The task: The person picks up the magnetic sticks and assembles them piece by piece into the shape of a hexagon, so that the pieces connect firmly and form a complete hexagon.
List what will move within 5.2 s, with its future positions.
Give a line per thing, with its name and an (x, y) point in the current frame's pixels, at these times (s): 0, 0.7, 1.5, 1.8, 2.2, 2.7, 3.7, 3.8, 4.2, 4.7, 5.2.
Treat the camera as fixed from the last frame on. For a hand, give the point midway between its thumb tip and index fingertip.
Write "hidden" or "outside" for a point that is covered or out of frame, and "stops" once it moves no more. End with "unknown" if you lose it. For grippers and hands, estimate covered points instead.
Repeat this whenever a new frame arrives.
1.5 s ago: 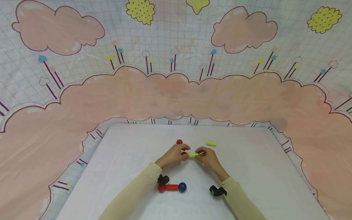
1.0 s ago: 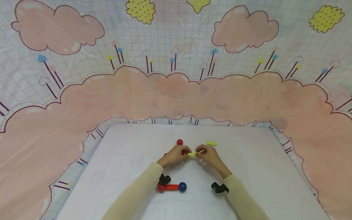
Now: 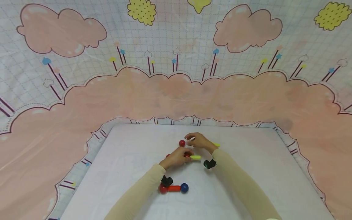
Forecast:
red magnetic ball: (182, 144) (183, 143) (192, 137) (195, 140) (199, 143) (203, 149) (203, 155) stops
right hand: (183, 141) (179, 142) (188, 136) (191, 139) (195, 143) (199, 149) (201, 153) (202, 152) (209, 146) (212, 142) (210, 143)

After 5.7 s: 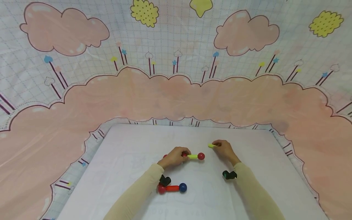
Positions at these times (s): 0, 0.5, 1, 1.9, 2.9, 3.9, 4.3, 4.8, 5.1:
red magnetic ball: (201, 156) (201, 156) (201, 156) (201, 156) (201, 156) (201, 156) (200, 157) (198, 161) (196, 161)
yellow-green magnetic stick: (212, 146) (212, 147) (211, 150) (210, 159) (208, 160) (208, 160) (208, 161) (205, 167) (201, 168)
chain of red magnetic sticks and colored balls: (172, 188) (172, 188) (172, 188) (172, 188) (172, 188) (172, 188) (172, 188) (176, 184) (178, 182)
left hand: (186, 157) (186, 157) (186, 157) (186, 157) (182, 152) (176, 172) (177, 183) (180, 185) (182, 182)
right hand: (210, 146) (210, 147) (209, 150) (207, 159) (205, 160) (206, 159) (205, 161) (202, 164) (198, 166)

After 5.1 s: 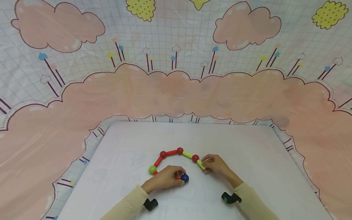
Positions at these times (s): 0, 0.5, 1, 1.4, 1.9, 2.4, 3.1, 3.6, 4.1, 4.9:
red magnetic ball: (195, 158) (192, 156) (189, 156) (189, 155) (189, 157) (189, 156) (192, 154) (194, 153) (198, 149) (198, 147)
yellow-green magnetic stick: (201, 165) (195, 163) (193, 162) (191, 161) (192, 165) (192, 165) (194, 163) (196, 161) (202, 156) (202, 153)
yellow-green magnetic stick: (188, 155) (185, 151) (183, 151) (183, 151) (182, 151) (182, 151) (185, 150) (186, 149) (190, 147) (190, 146)
chain of red magnetic sticks and colored balls: (178, 179) (184, 175) (188, 175) stops
left hand: (181, 179) (187, 173) (190, 172) (190, 172) (178, 164) (158, 156) (160, 158) (165, 153) (171, 156) (174, 155)
right hand: (198, 163) (193, 161) (190, 162) (190, 163) (192, 161) (186, 154) (186, 153) (189, 152) (198, 149) (201, 158)

